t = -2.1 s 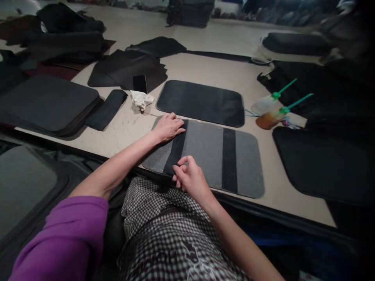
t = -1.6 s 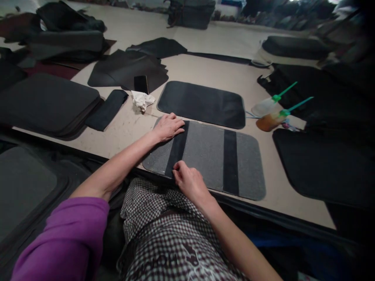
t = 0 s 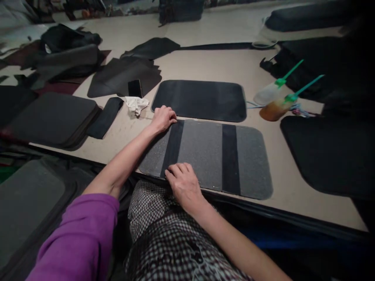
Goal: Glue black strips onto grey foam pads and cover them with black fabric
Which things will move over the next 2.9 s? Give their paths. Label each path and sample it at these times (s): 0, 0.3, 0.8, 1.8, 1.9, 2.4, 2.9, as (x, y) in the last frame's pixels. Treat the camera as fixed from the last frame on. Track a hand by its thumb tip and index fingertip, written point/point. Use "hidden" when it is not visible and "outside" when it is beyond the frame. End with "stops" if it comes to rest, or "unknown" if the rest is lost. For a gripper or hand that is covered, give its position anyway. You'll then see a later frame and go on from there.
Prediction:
black fabric sheet with printed lettering: (333, 155) (333, 155) (333, 155) (364, 156) (369, 157) outside outside
right hand: (167, 176)/(166, 175) (166, 178)/(164, 175) (180, 187)/(180, 185) (354, 176)/(355, 177) (373, 180)/(368, 182) outside outside

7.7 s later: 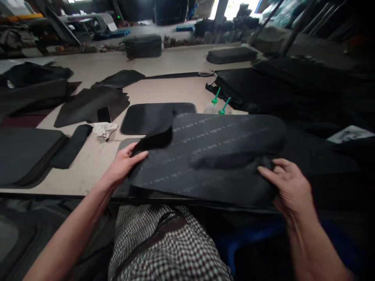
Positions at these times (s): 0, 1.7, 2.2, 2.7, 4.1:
black fabric sheet with printed lettering: (205, 158) (158, 166) (158, 167) (159, 167) (167, 167)
left hand: (149, 154)/(147, 145) (121, 166)/(113, 160) (121, 166)/(113, 160) unknown
right hand: (259, 167)/(272, 162) (213, 167)/(218, 156) (213, 168)/(217, 157) (213, 169)/(216, 158) (208, 168)/(213, 157)

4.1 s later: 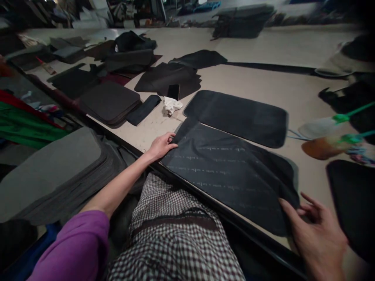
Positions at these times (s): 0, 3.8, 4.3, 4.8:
black fabric sheet with printed lettering: (226, 168) (222, 168) (222, 169) (218, 165)
left hand: (177, 146)/(176, 137) (175, 146)/(176, 137) (174, 145)/(184, 139) (175, 148)/(186, 141)
right hand: (287, 199)/(301, 190) (281, 200)/(300, 193) (285, 200)/(297, 189) (294, 210)/(277, 187)

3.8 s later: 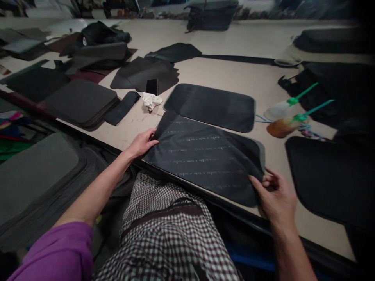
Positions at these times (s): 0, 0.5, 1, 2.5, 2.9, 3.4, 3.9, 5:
left hand: (158, 141)/(158, 133) (156, 140)/(165, 133) (158, 143)/(168, 135) (166, 142)/(166, 136) (166, 142)/(167, 136) (165, 141)/(166, 135) (163, 143)/(164, 136) (169, 120)/(167, 113)
right hand: (252, 176)/(266, 168) (255, 176)/(264, 166) (262, 183)/(248, 166) (261, 147)/(262, 149) (257, 147)/(262, 148) (262, 141)/(264, 143) (209, 163)/(217, 145) (244, 143)/(249, 136)

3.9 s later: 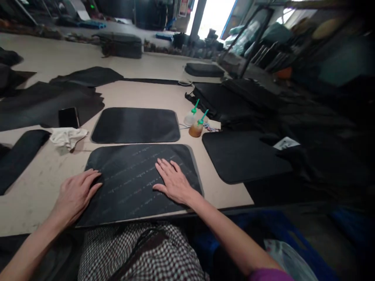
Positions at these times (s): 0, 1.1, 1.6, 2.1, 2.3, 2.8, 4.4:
black fabric sheet with printed lettering: (139, 181) (148, 180) (146, 178) (140, 181) stops
left hand: (98, 185)/(99, 176) (97, 156)/(93, 148) (107, 159)/(101, 152) (90, 166)/(86, 168) (86, 170)/(83, 173) stops
right hand: (153, 187)/(155, 165) (177, 151)/(178, 144) (176, 153)/(178, 146) (188, 156)/(193, 154) (191, 159)/(194, 156) (192, 159)/(194, 154) (196, 160)/(196, 162)

